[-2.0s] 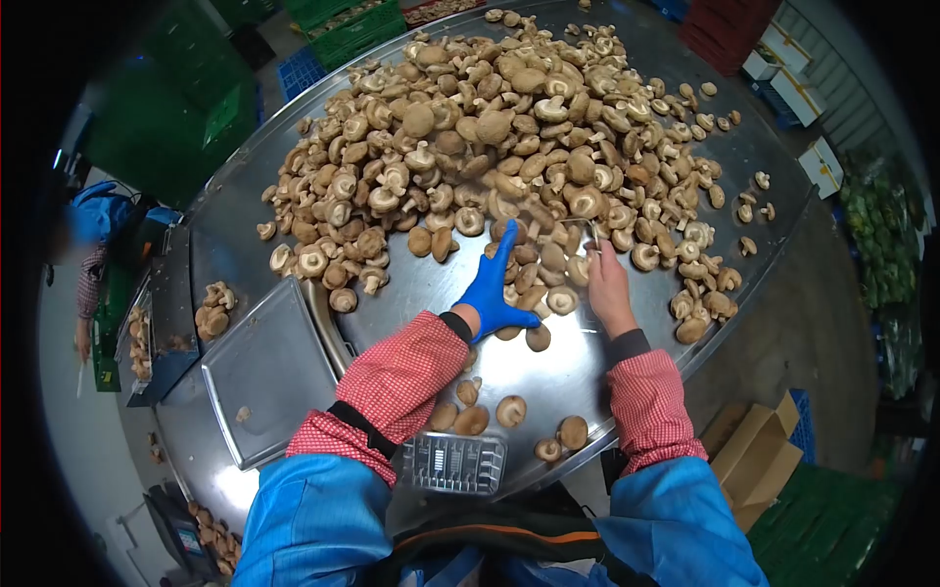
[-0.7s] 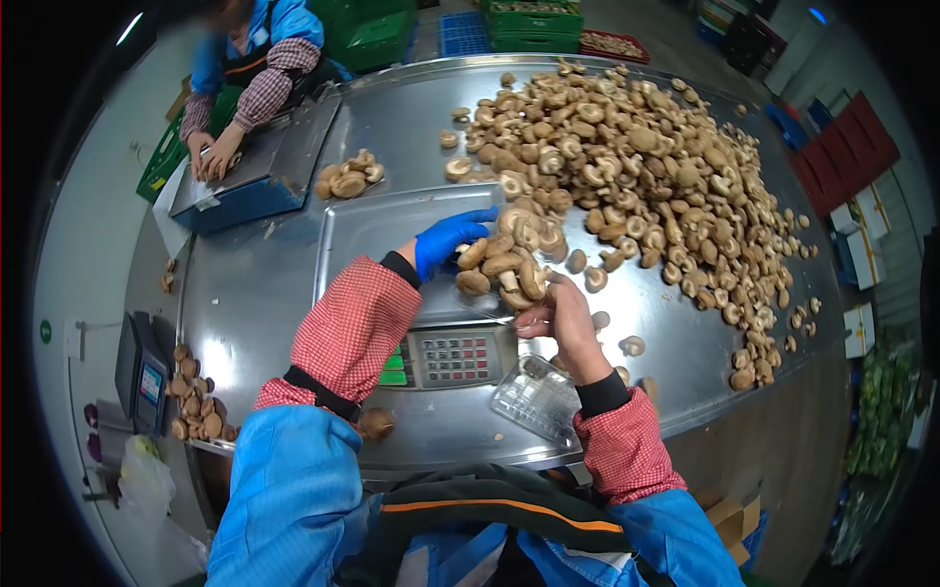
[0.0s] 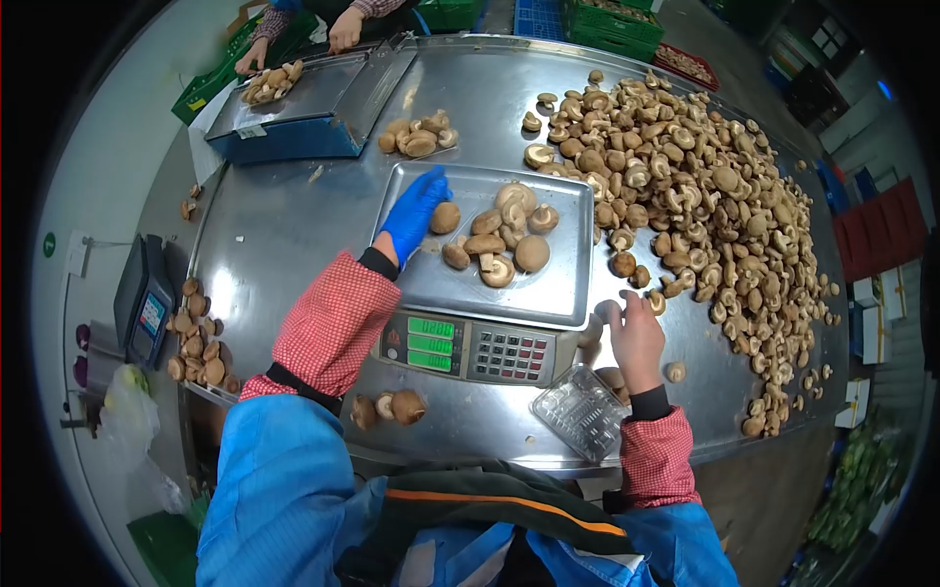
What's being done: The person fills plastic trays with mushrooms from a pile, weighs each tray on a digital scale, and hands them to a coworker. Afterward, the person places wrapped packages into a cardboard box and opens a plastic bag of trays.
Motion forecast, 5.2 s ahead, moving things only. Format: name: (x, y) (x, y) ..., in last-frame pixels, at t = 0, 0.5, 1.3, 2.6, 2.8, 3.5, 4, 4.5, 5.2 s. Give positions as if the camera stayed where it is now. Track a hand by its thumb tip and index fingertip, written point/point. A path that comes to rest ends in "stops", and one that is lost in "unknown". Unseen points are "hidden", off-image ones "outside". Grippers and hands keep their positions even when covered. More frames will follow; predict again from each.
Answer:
clear plastic mushroom tray: (496, 238) (496, 238) (496, 238) (478, 235) (477, 236) (351, 121) (309, 84) stops
small brown mushroom: (607, 311) (609, 302) (591, 226) hidden hidden hidden hidden hidden hidden
left hand: (442, 181)/(443, 172) (442, 226)/(438, 193) (525, 267)/(501, 202) (446, 269)/(420, 258) (425, 258)/(430, 251) (350, 162)/(351, 158) (312, 128)/(326, 130) (625, 370)/(630, 361) (602, 381)/(603, 373)
right hand: (611, 308)/(624, 294) (603, 310)/(614, 296) (585, 244)/(601, 219) (563, 435)/(570, 433) (568, 437)/(576, 435) (570, 433)/(580, 425) (567, 436)/(576, 426) (578, 432)/(583, 427) (602, 440)/(602, 436)

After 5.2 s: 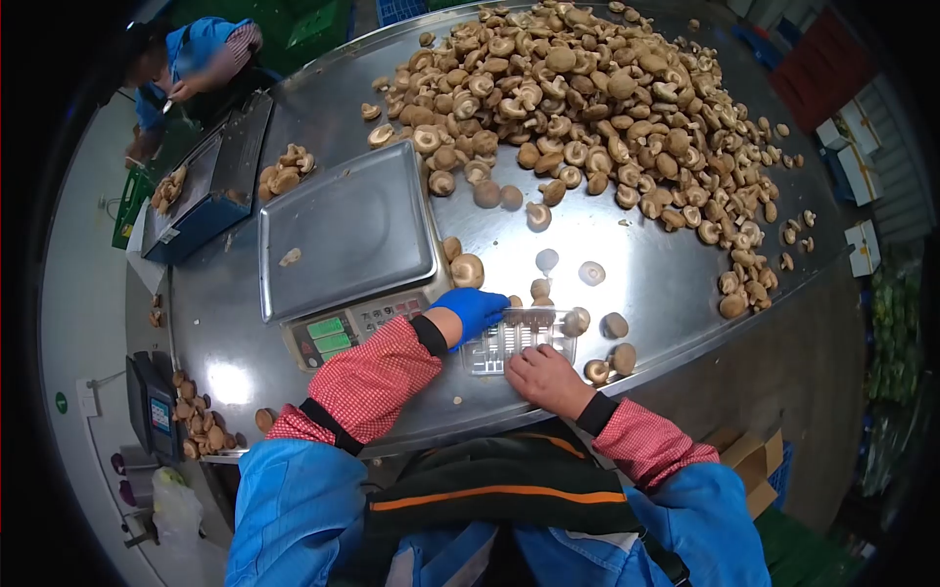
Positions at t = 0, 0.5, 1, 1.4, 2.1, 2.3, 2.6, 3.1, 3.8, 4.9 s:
clear plastic mushroom tray: hidden hidden hidden (524, 325) (695, 272) (656, 202) (624, 183) (609, 212) (365, 199) (310, 229)
stack of clear plastic trays: (519, 340) (517, 340) (520, 336) (509, 321) (511, 353) stops
round brown mushroom: hidden hidden hidden hidden hidden hidden hidden hidden (375, 141) (322, 178)
left hand: (499, 317)/(502, 308) (499, 316)/(504, 306) (498, 319)/(504, 310) (497, 290)/(462, 236) (536, 232)/(516, 159) (574, 209)/(564, 133) (607, 221)/(589, 148) (593, 217)/(547, 160) (361, 164)/(358, 145) (320, 261)/(259, 221)
right hand: (523, 379)/(520, 375) (519, 380)/(517, 375) (519, 377)/(518, 375) (554, 371)/(556, 371) (716, 270)/(720, 267) (683, 217)/(685, 212) (646, 174)/(641, 175) (640, 224)/(621, 220) (404, 200)/(392, 219) (472, 209)/(479, 179)

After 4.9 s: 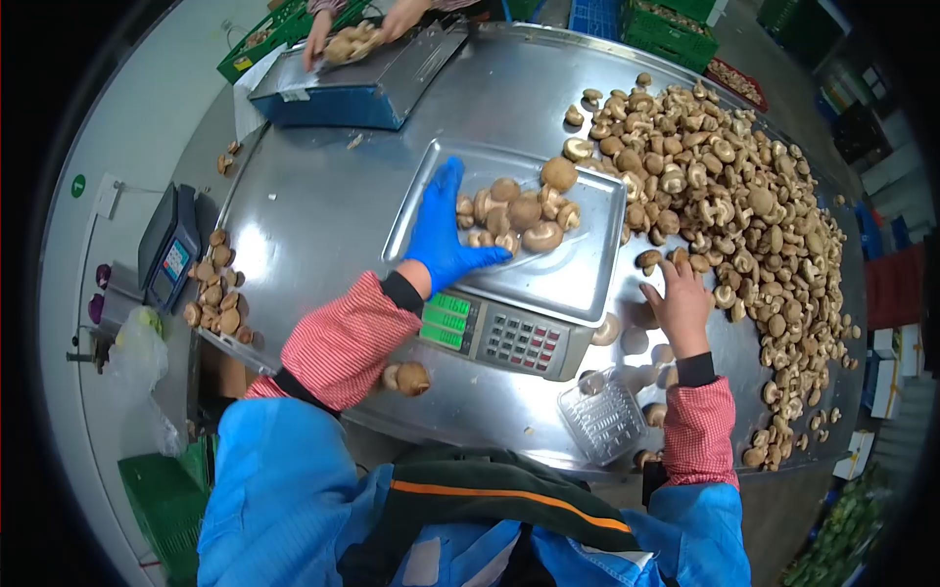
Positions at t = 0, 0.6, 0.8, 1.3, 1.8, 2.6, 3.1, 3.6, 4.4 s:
clear plastic mushroom tray: (514, 219) (514, 219) (532, 216) (519, 227) (525, 224) (513, 236) (510, 229) (451, 157) (365, 70)
stack of clear plastic trays: (602, 417) (602, 417) (602, 417) (602, 417) (604, 413) (593, 420) (555, 430) (563, 417) (568, 412)
round brown mushroom: (558, 175) (592, 168) (568, 198) (574, 201) (578, 207) (570, 238) (567, 235) (492, 134) (389, 41)
left hand: (503, 249)/(457, 163) (522, 260)/(476, 168) (538, 254)/(489, 175) (465, 255)/(439, 218) (473, 255)/(457, 251) (457, 254)/(456, 234) (456, 254)/(457, 229) (398, 193)/(402, 173) (342, 95)/(353, 97)
right hand: (648, 286)/(667, 265) (597, 158)/(594, 161) (576, 182)/(572, 179) (641, 284)/(645, 278) (576, 429)/(583, 429) (620, 406)/(634, 405) (531, 467)/(548, 449) (542, 453)/(547, 434) (552, 445)/(543, 427)

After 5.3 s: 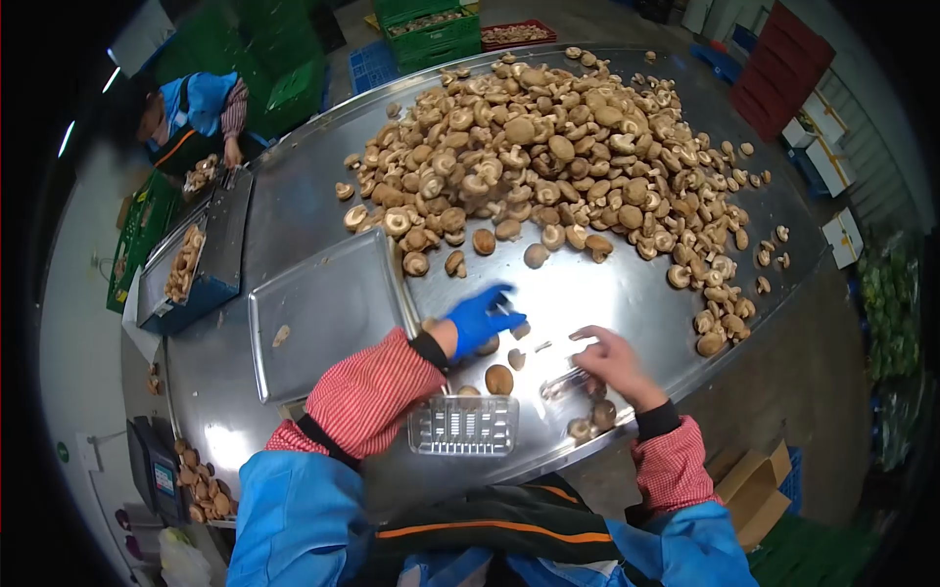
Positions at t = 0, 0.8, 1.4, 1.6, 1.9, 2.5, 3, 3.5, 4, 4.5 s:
clear plastic mushroom tray: (566, 367) (540, 232) (553, 294) (530, 303) (438, 301) (333, 315) (332, 314) (339, 310) (338, 311) (330, 315)
stack of clear plastic trays: (463, 426) (463, 426) (463, 426) (463, 426) (463, 426) (454, 426) (477, 415) (472, 406) (472, 443) (471, 446)
left hand: (516, 318)/(511, 293) (524, 267)/(509, 197) (530, 266)/(503, 237) (503, 254)/(495, 250) (417, 254)/(432, 251) (274, 271)/(290, 270) (314, 366)/(309, 366) (317, 359)/(312, 360) (317, 359)/(312, 362) (303, 354)/(302, 358)
right hand: (578, 362)/(572, 346) (568, 216)/(566, 215) (594, 277)/(575, 274) (578, 284)/(559, 279) (481, 286)/(467, 288) (402, 423)/(416, 412) (463, 457)/(467, 453) (469, 449)/(466, 446) (469, 483)/(465, 475) (468, 481)/(465, 474)

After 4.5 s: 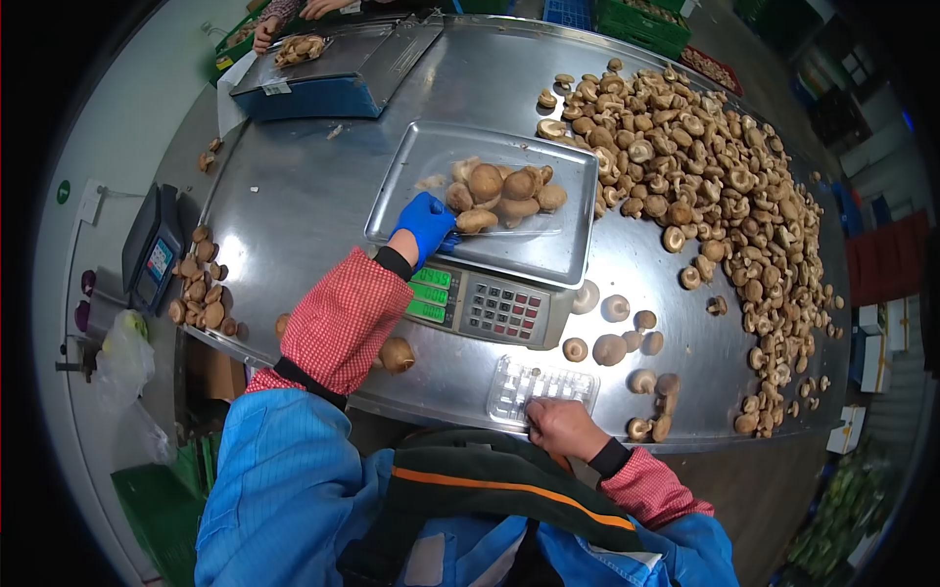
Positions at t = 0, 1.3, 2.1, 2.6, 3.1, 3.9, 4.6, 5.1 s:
clear plastic mushroom tray: (499, 197) (437, 113) (442, 104) stops
clear plastic mushroom tray: hidden (576, 348) (633, 332) (646, 360) (653, 364) (708, 387) (686, 414) (720, 315)
left hand: (451, 215)/(447, 218) (405, 135)/(400, 128) (614, 384)/(622, 298) (632, 403)/(634, 326) (643, 418)/(639, 326) (667, 358)/(665, 316) (670, 378)/(690, 372) (670, 230)/(639, 176)
right hand: (537, 426)/(540, 418) (615, 361)/(610, 369) (638, 357)/(628, 354) (653, 387)/(642, 381) (655, 404)/(647, 398) (711, 428)/(720, 427) (694, 409)/(712, 391) (739, 329)/(740, 329)

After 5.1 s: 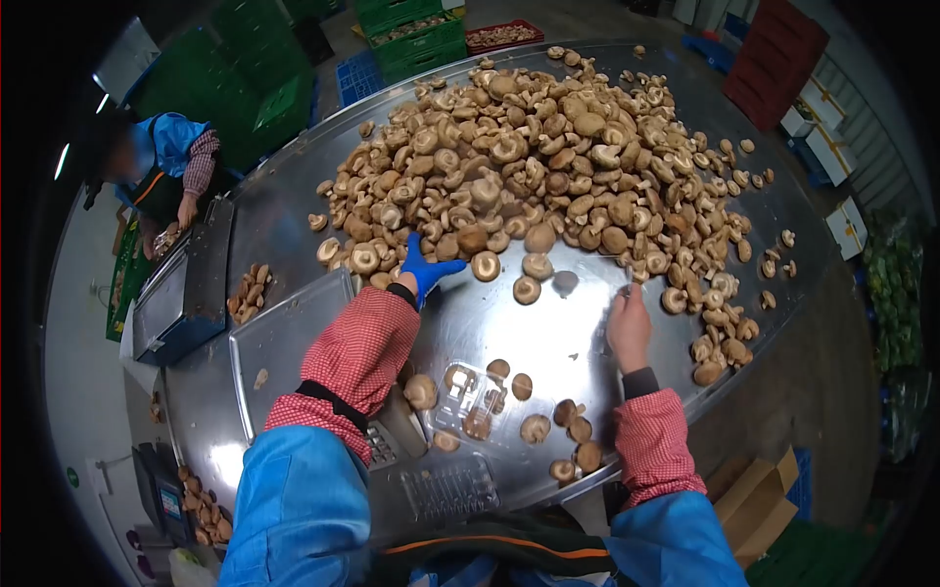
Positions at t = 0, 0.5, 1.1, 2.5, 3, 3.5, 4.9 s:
clear plastic mushroom tray: (590, 296) (510, 254) (532, 322) (301, 350) (315, 344) (305, 351) (294, 357)
pale brown mushroom: hidden hidden hidden (283, 321) (294, 315) (296, 310) (298, 269)
left hand: (465, 266)/(414, 233) (506, 290)/(466, 222) (500, 326)/(454, 280) (295, 332)/(298, 316) (281, 330)/(288, 321) (289, 333)/(291, 325) (321, 414)/(310, 427)
right hand: (621, 295)/(626, 290) (538, 239)/(537, 239) (573, 313)/(560, 306) (299, 377)/(297, 362) (389, 426)/(392, 417) (298, 371)/(303, 367) (292, 283)/(301, 261)

